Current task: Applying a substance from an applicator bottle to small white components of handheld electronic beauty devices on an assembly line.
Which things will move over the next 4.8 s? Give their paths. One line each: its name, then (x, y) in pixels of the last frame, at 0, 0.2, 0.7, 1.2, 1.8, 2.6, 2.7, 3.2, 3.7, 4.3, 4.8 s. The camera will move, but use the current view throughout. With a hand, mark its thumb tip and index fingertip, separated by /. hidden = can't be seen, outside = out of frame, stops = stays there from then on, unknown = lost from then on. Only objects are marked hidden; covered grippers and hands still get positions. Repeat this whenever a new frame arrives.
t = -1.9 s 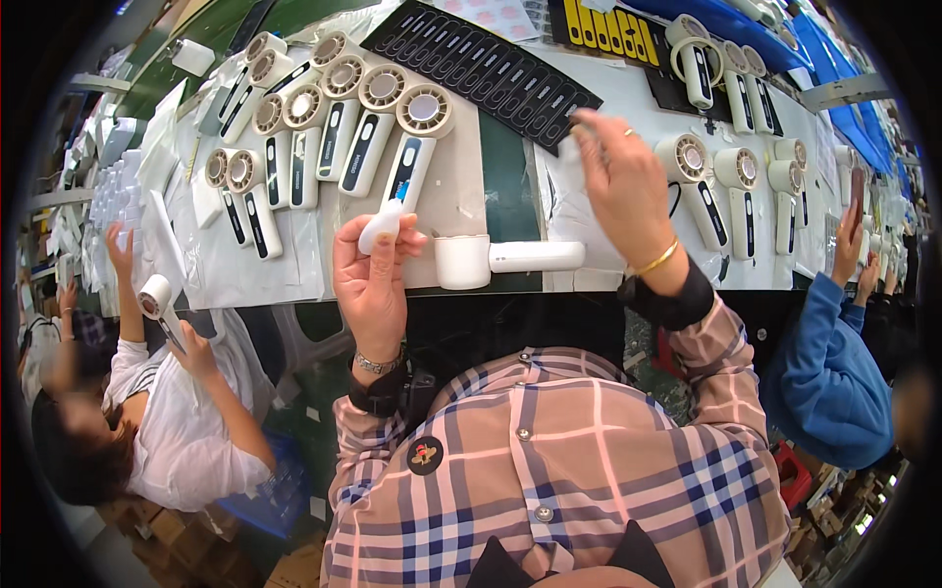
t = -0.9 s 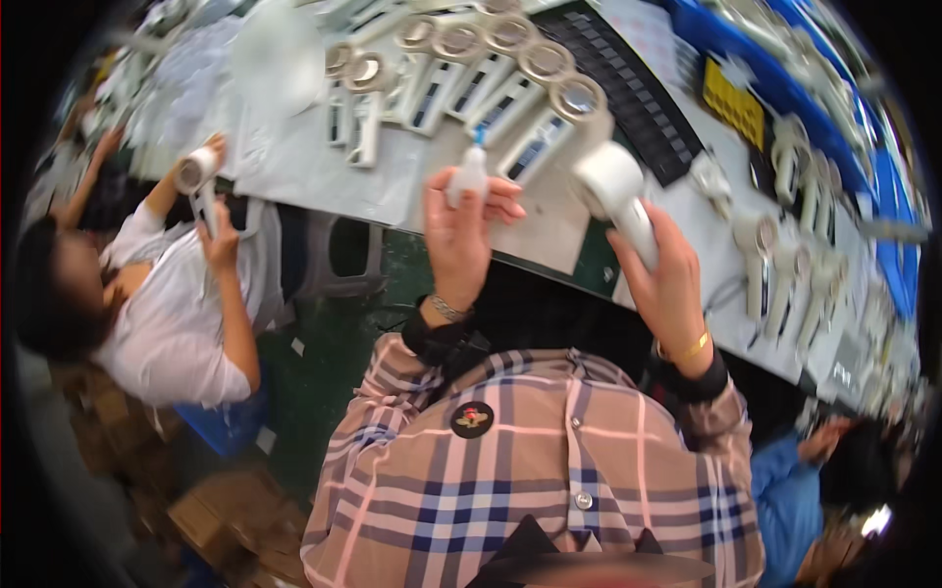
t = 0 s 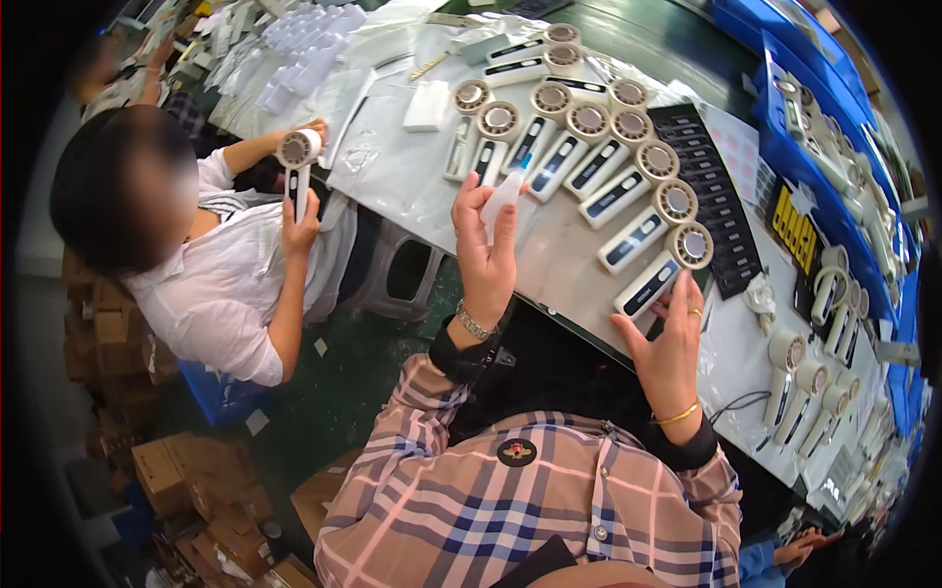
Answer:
white applicator bottle with blue tip: (503, 197) (516, 196) (486, 168) (642, 270) (619, 294) (611, 283) (626, 290) (629, 276) (608, 283) (615, 283) (629, 284)
white handheld fan-like device: (664, 272) (651, 227) stops
white handheld fan-like device: (782, 376) (782, 376) (782, 376) (785, 373) (663, 350) (667, 343) (667, 343) (661, 340) (659, 344) stops
thin metal blade tool: hidden hidden hidden hidden hidden hidden hidden (742, 323) (698, 330) (681, 330) (663, 324)
left hand: (511, 213)/(498, 193) (521, 203)/(506, 183) (495, 180)/(488, 162) (638, 280)/(644, 262) (621, 308)/(617, 284) (612, 293)/(606, 271) (618, 300)/(612, 277) (625, 289)/(622, 267) (611, 295)/(602, 270) (617, 298)/(607, 276) (630, 300)/(622, 276)
right hand: (625, 318)/(683, 267) (618, 317)/(663, 262) (654, 301)/(688, 250) (776, 378)/(804, 368) (663, 364)/(671, 333) (774, 312)/(790, 286) (782, 332)/(791, 304) (731, 313)/(732, 296) (692, 335)/(695, 320) (680, 335)/(684, 317) (671, 337)/(673, 324)

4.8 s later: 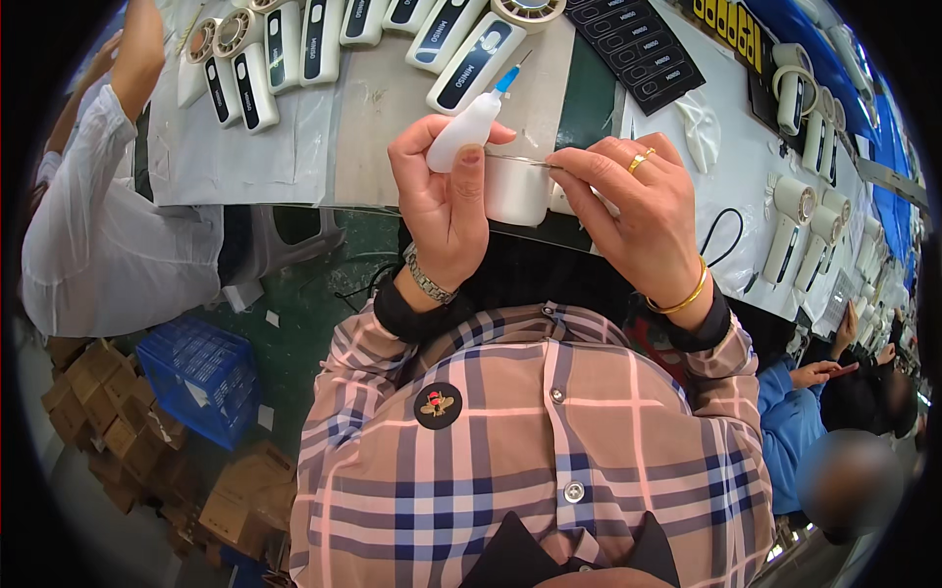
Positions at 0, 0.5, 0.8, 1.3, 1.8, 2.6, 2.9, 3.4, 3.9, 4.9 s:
white applicator bottle with blue tip: (467, 129) (484, 133) (495, 133) (429, 176) (434, 191) (436, 190) (433, 192) (439, 172) (422, 147) (373, 152)
white handheld fan-like device: (545, 194) (542, 197) (542, 196) (543, 189) (540, 189) (536, 186) (534, 187) (538, 185) (539, 181) (555, 141)
left hand: (476, 151)/(454, 123) (496, 158)/(470, 127) (502, 157)/(475, 124) (425, 189)/(413, 166) (432, 208)/(422, 180) (432, 201)/(424, 174) (426, 202)/(421, 176) (431, 193)/(425, 172) (420, 160)/(421, 135) (382, 170)/(367, 140)
right hand: (568, 177)/(561, 160) (569, 177)/(558, 160) (568, 177)/(558, 162) (569, 169)/(565, 159) (565, 170)/(563, 159) (564, 167)/(563, 157) (563, 170)/(561, 157) (562, 173)/(561, 157) (700, 133)/(703, 114) (578, 192)/(603, 153)

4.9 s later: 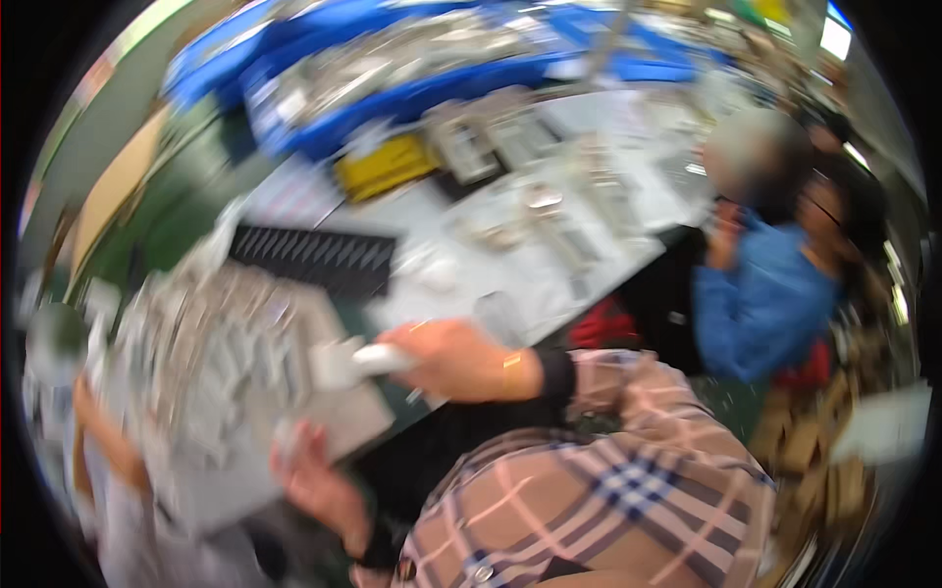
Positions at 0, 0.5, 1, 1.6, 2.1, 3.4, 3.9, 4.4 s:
white applicator bottle with blue tip: (286, 440) (288, 408) (291, 420) (290, 409) (346, 426) (336, 393) (345, 392) (347, 393)
white handheld fan-like device: (364, 360) (346, 296) (327, 310) stops
white handheld fan-like device: (556, 231) (556, 231) (556, 231) (572, 209) (409, 382) (409, 395) stops
left hand: (296, 447)/(279, 434) (310, 415)/(288, 404) (302, 422)/(293, 413) (299, 414)/(287, 407) (354, 430)/(331, 423) (345, 401)/(331, 393) (357, 401)/(338, 394) (359, 400)/(339, 394)
right hand: (398, 379)/(387, 344) (386, 337)/(364, 281) (383, 353)/(353, 309) (567, 222)/(581, 195) (433, 380)/(413, 364) (407, 374)/(394, 367) (401, 385)/(389, 380) (401, 384)/(391, 380)

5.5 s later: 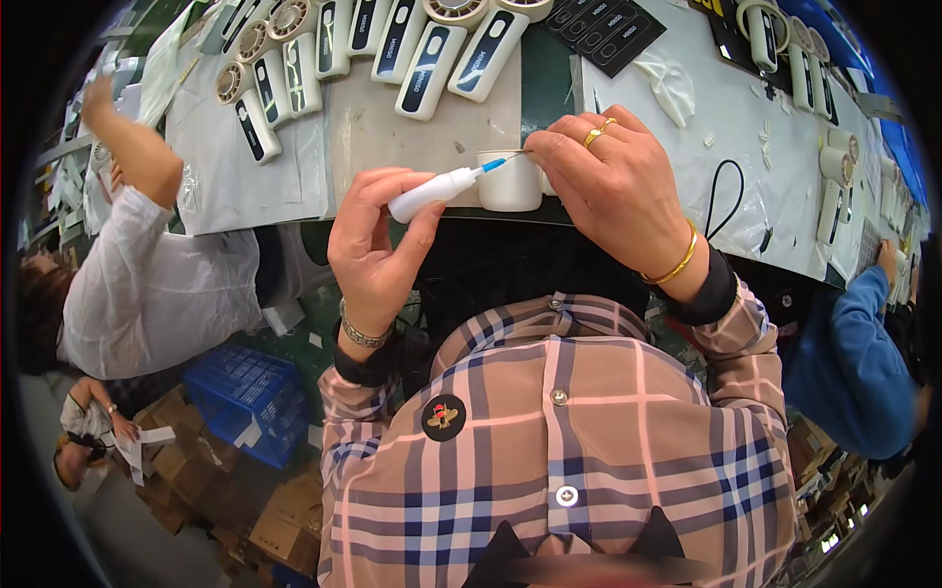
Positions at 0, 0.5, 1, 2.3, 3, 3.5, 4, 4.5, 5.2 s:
white applicator bottle with blue tip: (434, 193) (431, 191) (436, 187) (381, 180) (344, 197) (312, 213) (280, 165) (266, 169) (331, 157)
white handheld fan-like device: (537, 181) (537, 182) (538, 183) (550, 178) (442, 145) (321, 159) (291, 137) stops
left hand: (436, 209)/(421, 179) (431, 204)/(417, 177) (431, 198)/(423, 170) (384, 193)/(374, 161) (355, 201)/(345, 176) (319, 213)/(302, 198) (289, 163)/(276, 153) (284, 161)/(269, 143) (347, 156)/(330, 146)
right hand: (548, 156)/(542, 149) (548, 156)/(542, 149) (550, 157)/(544, 150) (667, 86)/(677, 59) (493, 188)/(465, 125) (379, 200)/(323, 163) (431, 135)/(397, 78) (492, 118)/(480, 62) (808, 179)/(827, 181)

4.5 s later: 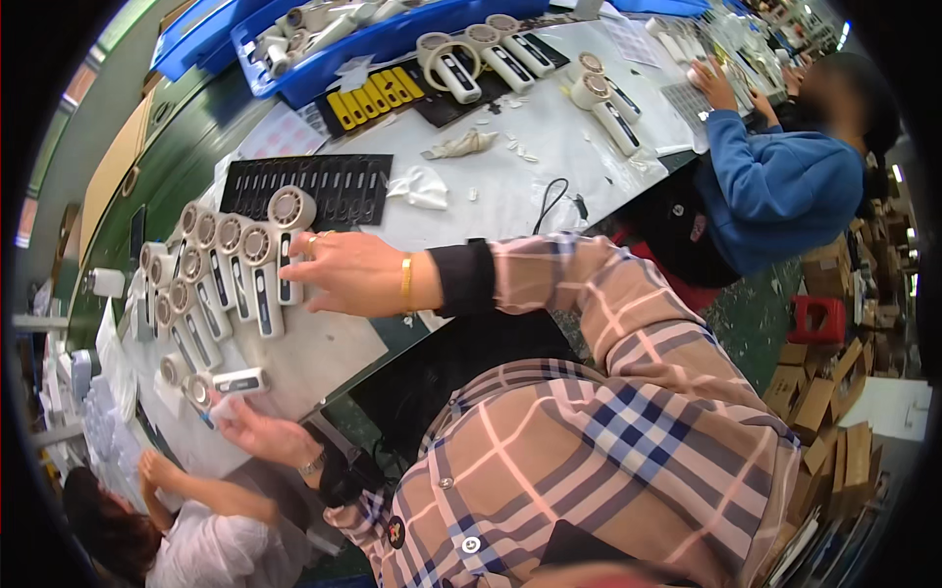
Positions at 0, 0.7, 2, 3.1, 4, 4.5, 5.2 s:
white applicator bottle with blue tip: (222, 410) (249, 386) (319, 328) (309, 338) (322, 329) stops
white handheld fan-like device: (605, 113) (607, 109) (377, 312) (358, 326) stops
thin metal blade tool: hidden hidden hidden (378, 287) (350, 310) (349, 311) (356, 303)
left hand: (230, 401)/(216, 392) (257, 382)/(247, 379) (327, 320)/(318, 316) (321, 331)/(301, 324) (333, 327)/(310, 317) (345, 324)/(318, 314) (342, 324)/(315, 313)
right hand: (327, 306)/(294, 276) (600, 122)/(616, 104) (422, 214)/(413, 199) (376, 290)/(366, 283) (362, 304)/(352, 301) stops

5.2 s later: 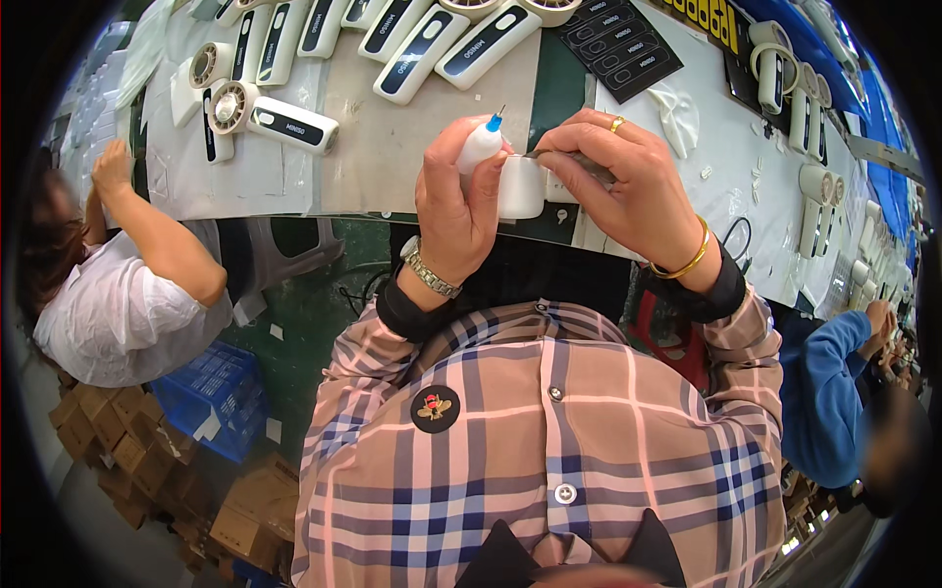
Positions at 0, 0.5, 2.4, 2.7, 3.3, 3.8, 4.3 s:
white applicator bottle with blue tip: (480, 146) (480, 146) (426, 193) (428, 189) (431, 179) (435, 177) (429, 169)
thin metal blade tool: (548, 156) (535, 156) (528, 153) (527, 152) (525, 151) (525, 150) hidden
left hand: (498, 156)/(480, 120) (497, 159)/(478, 123) (430, 205)/(420, 172) (428, 199)/(421, 167) (425, 195)/(426, 159) (426, 194)/(430, 158) (420, 189)/(424, 154)

